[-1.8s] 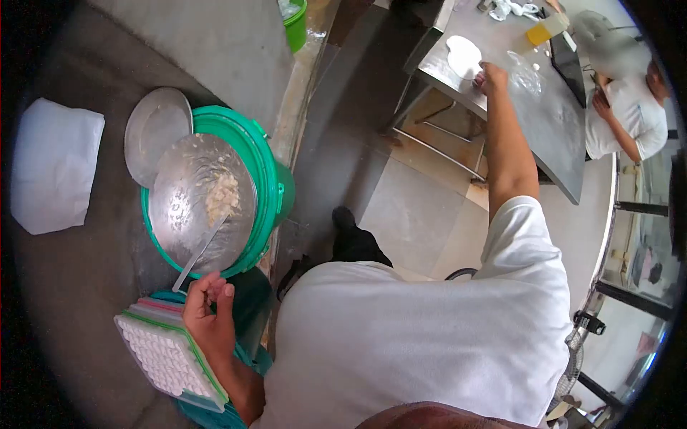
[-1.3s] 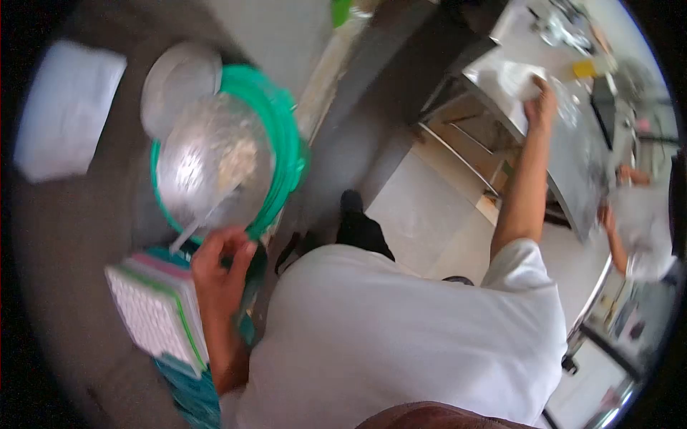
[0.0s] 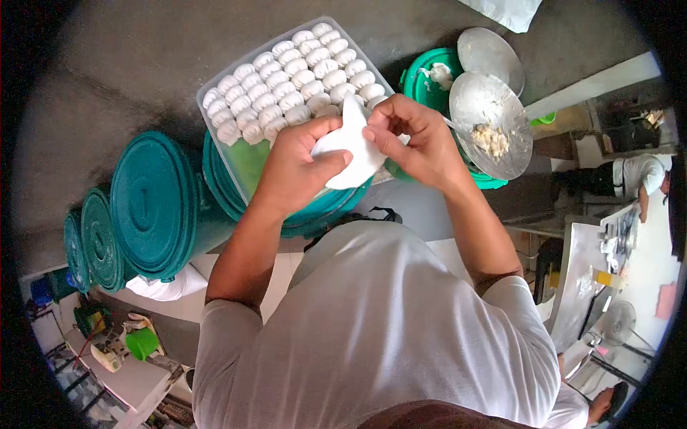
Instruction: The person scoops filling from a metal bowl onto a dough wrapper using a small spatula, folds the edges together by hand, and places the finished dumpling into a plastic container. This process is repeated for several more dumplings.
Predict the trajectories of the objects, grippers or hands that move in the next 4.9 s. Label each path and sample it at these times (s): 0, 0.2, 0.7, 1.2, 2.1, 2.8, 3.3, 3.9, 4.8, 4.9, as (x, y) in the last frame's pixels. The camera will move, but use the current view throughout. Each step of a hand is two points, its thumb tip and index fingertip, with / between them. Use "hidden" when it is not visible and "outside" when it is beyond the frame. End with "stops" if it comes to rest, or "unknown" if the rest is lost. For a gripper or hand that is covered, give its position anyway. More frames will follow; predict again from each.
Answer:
stack of white dough wrappers: (350, 150) (349, 153) (345, 143) (336, 148) (303, 116) (321, 87) stops
single dough wrapper (dumpling): hidden hidden hidden hidden (418, 101) (528, 184) (525, 195) (525, 190) stops
small metal spatula: (455, 127) (455, 127) (455, 127) (455, 127) hidden (477, 139) (466, 146) (475, 141) (497, 181) (501, 187)
left hand: (349, 154)/(357, 132) (343, 153)/(352, 130) (339, 145)/(347, 122) (333, 145)/(340, 120) (298, 110)/(308, 78) (478, 134)/(486, 118) (476, 154)/(478, 147) (487, 140)/(490, 138) (497, 181)/(499, 179) (501, 184)/(504, 181)
right hand: (364, 144)/(379, 128) (361, 137)/(376, 127) (362, 131)/(372, 114) (360, 131)/(369, 105) (445, 90)/(430, 78) (544, 182)/(534, 171) (540, 194)/(529, 185) (544, 189)/(532, 181) (538, 181)/(528, 176) (537, 182)/(526, 177)

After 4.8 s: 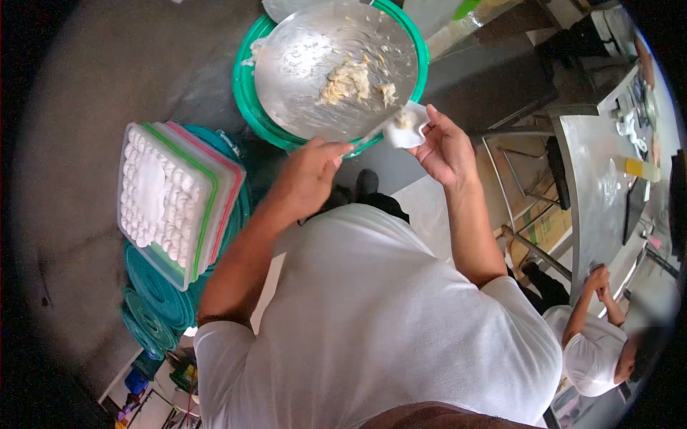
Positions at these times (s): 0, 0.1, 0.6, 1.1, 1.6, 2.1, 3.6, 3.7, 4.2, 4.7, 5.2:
single dough wrapper (dumpling): (407, 125) (409, 124) (407, 125) (412, 130) (397, 132) (358, 121) (187, 326) (187, 331) (182, 336) (175, 330) (175, 327)
small metal spatula: (370, 135) (376, 141) (358, 122) (383, 138) (371, 140) (273, 149) stops
left hand: (335, 157)/(348, 145) (338, 158)/(352, 146) (324, 139)/(337, 129) (333, 154)/(355, 139) (318, 153)/(336, 139) (332, 115)/(343, 105) (204, 330)/(179, 315) (203, 335)/(179, 321) (199, 336)/(173, 326) (186, 335)/(165, 319) (187, 334)/(169, 321)
right hand: (432, 104)/(412, 105) (432, 105)/(413, 106) (433, 103)/(412, 104) (441, 109)/(414, 110) (425, 108)/(399, 111) (375, 105)/(353, 100) (197, 330)/(189, 324) (198, 335)/(189, 329) (186, 339)/(176, 336) (185, 332)/(173, 329) (181, 331)/(171, 327)

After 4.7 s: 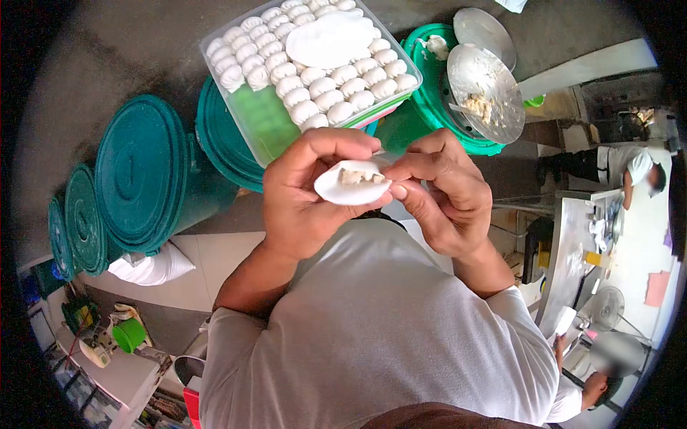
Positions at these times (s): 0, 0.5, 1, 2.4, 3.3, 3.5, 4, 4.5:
single dough wrapper (dumpling): (353, 182) (375, 173) (390, 165) (458, 111) (268, 92) (185, 100) (204, 93) (239, 87)
left hand: (384, 196)/(368, 150) (386, 196)/(380, 156) (397, 186)/(386, 148) (448, 99)/(451, 85) (269, 101)/(254, 73) (193, 105)/(178, 83) (209, 100)/(195, 78) (237, 90)/(236, 73)
right hand: (396, 188)/(392, 168) (399, 183)/(400, 163) (407, 181)/(411, 162) (474, 121)/(467, 95) (343, 84)/(351, 66) (275, 79)/(271, 16) (244, 80)/(226, 37) (257, 74)/(245, 31)

